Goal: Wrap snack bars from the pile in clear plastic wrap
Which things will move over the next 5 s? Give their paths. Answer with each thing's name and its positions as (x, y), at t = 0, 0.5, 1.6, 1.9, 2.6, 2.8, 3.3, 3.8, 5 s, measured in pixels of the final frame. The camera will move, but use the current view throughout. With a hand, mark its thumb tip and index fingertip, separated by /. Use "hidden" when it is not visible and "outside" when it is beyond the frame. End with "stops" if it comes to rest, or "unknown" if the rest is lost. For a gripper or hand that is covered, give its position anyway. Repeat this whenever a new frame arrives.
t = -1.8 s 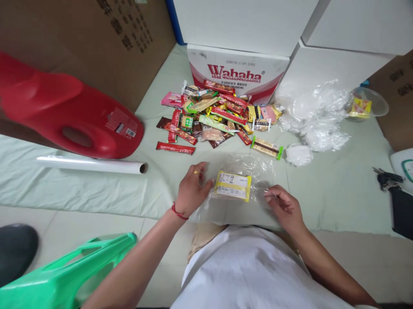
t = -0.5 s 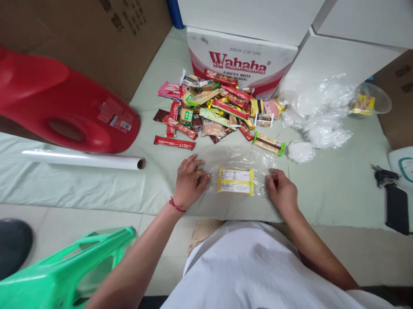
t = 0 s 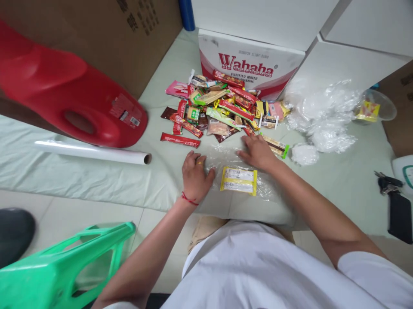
clear plastic wrap sheet: (241, 173) (243, 172) (239, 175) (236, 176) (240, 178) (242, 179) (247, 181) (248, 182) (251, 186)
left hand: (212, 167)/(208, 159) (212, 168)/(210, 171) (210, 167)/(211, 167) (210, 165)/(211, 167) (210, 165)/(213, 164) (208, 164)/(211, 164) (222, 174)/(217, 178) (226, 178)/(230, 177) (239, 189)/(242, 174)
right hand: (240, 153)/(242, 141) (237, 152)/(237, 148) (234, 190)/(215, 188) (228, 173)/(239, 149) (226, 188)/(222, 187) (224, 194)/(218, 188) (224, 198)/(215, 188) (238, 208)/(229, 192) (262, 185)/(269, 188)

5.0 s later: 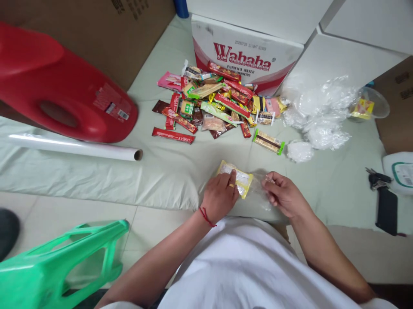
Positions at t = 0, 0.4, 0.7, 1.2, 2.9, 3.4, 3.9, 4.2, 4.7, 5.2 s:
yellow and white snack packet: (236, 179) (230, 175) (231, 174) (231, 175) (295, 163) (333, 129) (364, 102) stops
clear plastic wrap sheet: (245, 184) (232, 177) (231, 176) (231, 175) (295, 163) (333, 129) (364, 102) stops
clear plastic wrap sheet: hidden hidden hidden hidden hidden hidden hidden (318, 133) (324, 144) (269, 178)
left hand: (234, 186)/(237, 171) (232, 188)/(233, 190) (213, 185)/(219, 183) (228, 192)/(238, 173) (245, 177)/(239, 174) unknown
right hand: (256, 183)/(264, 185) (230, 170)/(232, 169) (223, 185)/(216, 177) (222, 210)/(217, 205) (305, 169)/(306, 162) unknown

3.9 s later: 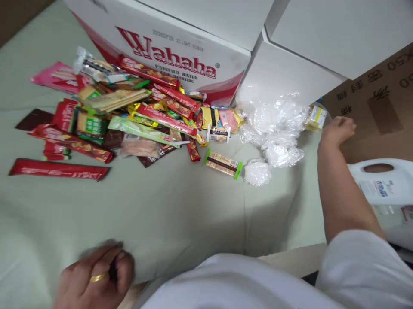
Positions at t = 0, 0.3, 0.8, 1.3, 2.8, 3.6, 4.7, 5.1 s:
clear plastic wrap sheet: hidden (275, 157) (280, 171) (216, 225) (210, 229) (208, 229) (222, 251) (239, 263)
left hand: (123, 254)/(124, 251) (122, 250)/(124, 250) (127, 255)/(132, 252) (220, 237)/(213, 224) (211, 239)/(205, 233) (177, 245)/(175, 239) (211, 247)/(212, 222) (230, 252)/(227, 239)
right hand: (339, 116)/(330, 120) (280, 164)/(275, 161) (279, 176)/(283, 177) (220, 231)/(221, 227) (212, 234)/(209, 226) (238, 222)/(239, 217) (251, 229)/(249, 222) (256, 229)/(252, 227)

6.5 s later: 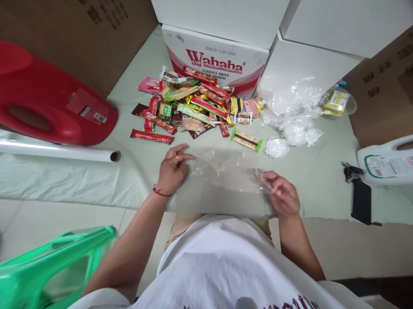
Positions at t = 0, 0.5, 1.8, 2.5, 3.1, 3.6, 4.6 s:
clear plastic wrap sheet: (229, 172) (205, 173) (227, 188) (235, 187) (221, 183) (226, 180) (223, 179)
left hand: (186, 163)/(190, 160) (225, 194)/(215, 178) (201, 193)/(207, 182) (224, 198)/(225, 187) (188, 161)/(190, 165) (191, 165)/(189, 175) (191, 170)/(191, 177)
right hand: (275, 191)/(273, 194) (223, 231)/(221, 231) (234, 173)/(236, 174) (241, 171)/(243, 174) (248, 180)/(251, 181) (250, 160)/(249, 161) (221, 143)/(224, 145)

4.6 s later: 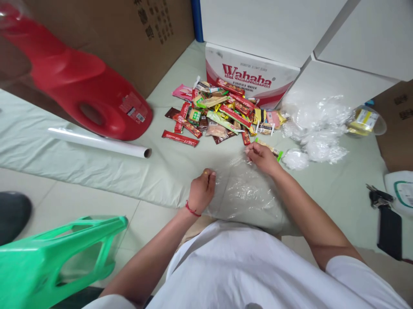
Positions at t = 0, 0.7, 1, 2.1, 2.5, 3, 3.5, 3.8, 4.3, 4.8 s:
clear plastic wrap sheet: (244, 186) (222, 187) (235, 180) (235, 179) (239, 183) (241, 183) (240, 193) (240, 190) (237, 182) (238, 178)
left hand: (214, 174)/(213, 181) (179, 199)/(177, 196) (236, 198)/(247, 192) (215, 170)/(213, 155) (214, 173)/(211, 160) (212, 163)/(206, 150) (212, 173)/(213, 175) (214, 174)/(218, 171) (216, 171)/(220, 159) (213, 167)/(218, 157)
right hand: (245, 151)/(246, 154) (226, 146)/(224, 145) (215, 148)/(216, 148) (251, 187)/(258, 169) (233, 203)/(228, 187) (233, 210)/(228, 195) (233, 166)/(234, 166) (217, 152)/(220, 152) (215, 141)/(212, 142) (217, 206)/(216, 208)

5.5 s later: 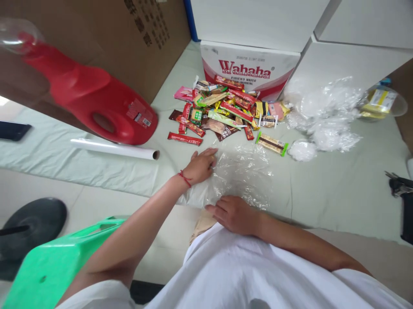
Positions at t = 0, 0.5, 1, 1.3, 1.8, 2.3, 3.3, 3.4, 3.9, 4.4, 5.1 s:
yellow snack packet with dark stripe: (263, 109) (263, 109) (263, 109) (263, 109) (263, 109) (263, 109) (262, 113) (260, 114) (235, 165) (231, 176) (231, 176)
long light green snack stick: (224, 119) (224, 119) (224, 119) (224, 119) (224, 119) (227, 129) (233, 132) stops
left hand: (207, 169)/(215, 167) (206, 168)/(212, 168) (221, 161)/(221, 156) (221, 163)/(220, 151) (219, 161)/(215, 147) stops
right hand: (214, 216)/(206, 208) (214, 199)/(211, 199) (195, 229)/(192, 216) (244, 179)/(244, 165) (243, 142)/(240, 137) (235, 137)/(232, 129) (260, 118)/(268, 110) (261, 117)/(267, 110) (241, 171)/(231, 156) (246, 155)/(243, 147) (271, 132)/(274, 121)

